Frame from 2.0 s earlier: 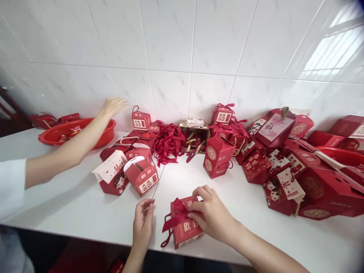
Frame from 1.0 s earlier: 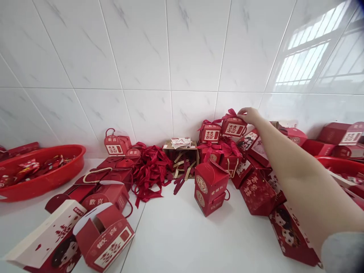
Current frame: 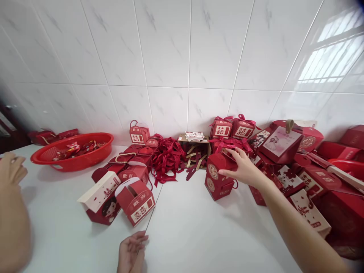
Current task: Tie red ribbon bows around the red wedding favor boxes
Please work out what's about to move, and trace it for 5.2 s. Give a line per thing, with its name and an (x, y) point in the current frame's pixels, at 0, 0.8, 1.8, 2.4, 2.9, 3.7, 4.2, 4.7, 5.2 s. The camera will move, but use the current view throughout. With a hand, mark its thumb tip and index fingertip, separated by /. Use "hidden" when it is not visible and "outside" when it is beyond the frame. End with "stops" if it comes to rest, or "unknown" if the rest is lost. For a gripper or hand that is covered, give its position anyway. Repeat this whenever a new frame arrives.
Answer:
red favor box with gold emblem: (222, 168) (179, 222) (179, 222) (185, 217) (186, 217) (189, 222) (184, 225) (189, 228) (189, 228)
red satin ribbon: hidden hidden hidden (217, 247) (218, 245) (218, 247) (201, 227) (197, 226) (195, 235)
left hand: (145, 247)/(134, 243) (143, 251)/(136, 243) (154, 240)/(153, 230) (180, 214)/(184, 207) (180, 211)/(186, 208) (183, 215)/(188, 217) (175, 219)/(175, 211) (168, 222)/(166, 219) (169, 223)/(165, 218)
right hand: (220, 167)/(226, 148) (185, 186)/(185, 183) unknown

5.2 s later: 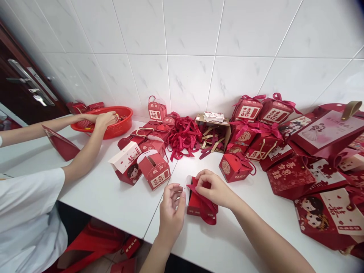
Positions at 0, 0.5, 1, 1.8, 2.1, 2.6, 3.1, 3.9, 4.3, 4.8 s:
red satin ribbon: (207, 206) (207, 208) (201, 193) (204, 193) (205, 199) (202, 197) (203, 195) (207, 199) (208, 201) (210, 187)
left hand: (183, 192)/(180, 187) (186, 185)/(187, 191) (175, 187)/(173, 191) (188, 183)/(173, 191) (188, 191)/(174, 199) (182, 208)/(182, 222) (166, 185)/(168, 180) (193, 162)/(194, 163) (198, 158)/(204, 166) (216, 176)/(214, 186)
right hand: (197, 189)/(200, 193) (192, 189)/(193, 193) (216, 192)/(217, 191) (234, 194)/(235, 201) (231, 199)/(235, 212) (226, 218)/(222, 230) (245, 196)/(238, 194) (247, 169)/(237, 173) (245, 161)/(234, 172) (220, 180)/(209, 176)

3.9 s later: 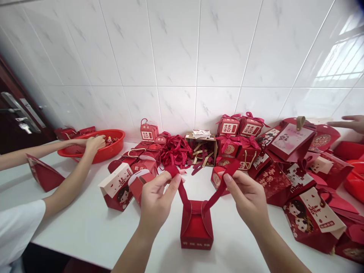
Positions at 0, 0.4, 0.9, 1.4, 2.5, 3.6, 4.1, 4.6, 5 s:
red satin ribbon: (196, 210) (196, 211) (197, 198) (197, 193) (197, 215) (199, 217) (205, 211) (198, 213) (196, 215)
left hand: (181, 176)/(183, 177) (185, 171)/(191, 178) (201, 186)/(201, 196) (196, 192)/(198, 197) (190, 216)/(184, 207) (187, 214)/(174, 225) (201, 213)/(197, 209) (189, 217)/(188, 206) (186, 213)/(177, 230)
right hand: (225, 176)/(220, 182) (221, 170)/(216, 181) (203, 188)/(194, 186) (216, 190)/(205, 189) (200, 233)/(205, 198) (213, 216)/(228, 225) (215, 212)/(214, 218) (203, 212)/(200, 216) (202, 213)/(199, 216)

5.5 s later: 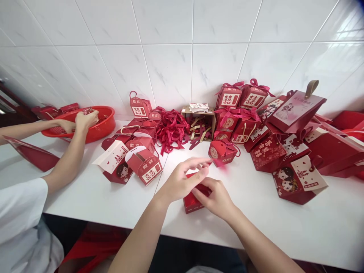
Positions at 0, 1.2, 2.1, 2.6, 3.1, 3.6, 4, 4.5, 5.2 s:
red favor box with gold emblem: (195, 197) (197, 195) (196, 202) (196, 205) (195, 203) stops
red satin ribbon: (199, 180) (196, 187) (197, 196) (197, 196) (197, 203) (200, 207) (200, 206) (197, 203) (198, 203)
left hand: (206, 169)/(210, 167) (192, 184)/(192, 187) (192, 192)/(194, 195) (192, 192)/(194, 195) (186, 189)/(187, 194) (190, 203)/(191, 204) (183, 191)/(187, 197) (188, 207)/(187, 203) (181, 190)/(185, 200)
right hand: (195, 188)/(194, 192) (197, 188)/(195, 190) (208, 194)/(205, 187) (202, 194)/(195, 187) (201, 199)/(191, 203) (204, 196)/(194, 209) (203, 197)/(192, 207) (202, 198)/(194, 209) (201, 199)/(193, 209)

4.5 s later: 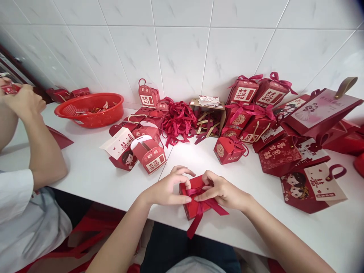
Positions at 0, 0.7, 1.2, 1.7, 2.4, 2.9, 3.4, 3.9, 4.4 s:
red favor box with gold emblem: (197, 197) (199, 196) (198, 196) (199, 196) (200, 195) (202, 195) (203, 197) (205, 198) (202, 195)
red satin ribbon: (199, 198) (200, 198) (201, 192) stops
left hand: (190, 200)/(189, 196) (184, 183)/(187, 193) (198, 192)/(192, 189) (200, 187)/(184, 191) (200, 187)/(189, 189) (201, 189)/(190, 191) (201, 189)/(192, 194) (202, 191)/(194, 195) (174, 179)/(181, 177)
right hand: (205, 194)/(195, 203) (203, 194)/(195, 202) (208, 186)/(195, 183) (208, 183)/(202, 176) (207, 184)/(204, 182) (211, 177)/(214, 182) (212, 180)/(216, 184) (216, 177)/(218, 180) (221, 227)/(232, 173)

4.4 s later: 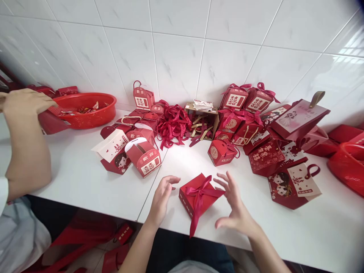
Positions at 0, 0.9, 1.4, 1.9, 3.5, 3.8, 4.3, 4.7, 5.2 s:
red favor box with gold emblem: (198, 196) (253, 96) (239, 108) (240, 104) stops
red satin ribbon: (199, 193) (258, 85) (243, 93) (245, 90) stops
red favor box with cord handles: (222, 152) (222, 152) (222, 152) (222, 152) (222, 150) (218, 158) (203, 173) stops
red satin ribbon: hidden hidden hidden hidden hidden (273, 190) (241, 195) (245, 195) (246, 195)
left hand: (170, 181)/(177, 179) (170, 198)/(173, 188) (167, 203)/(174, 195) (166, 206)/(172, 200) (227, 162)/(213, 136) (215, 168)/(213, 147) (207, 178)/(202, 171) (208, 180)/(205, 180) (197, 162)/(199, 155)
right hand: (217, 226)/(227, 174) (236, 107)/(275, 88) (227, 114)/(248, 100) (181, 144)/(182, 139) unknown

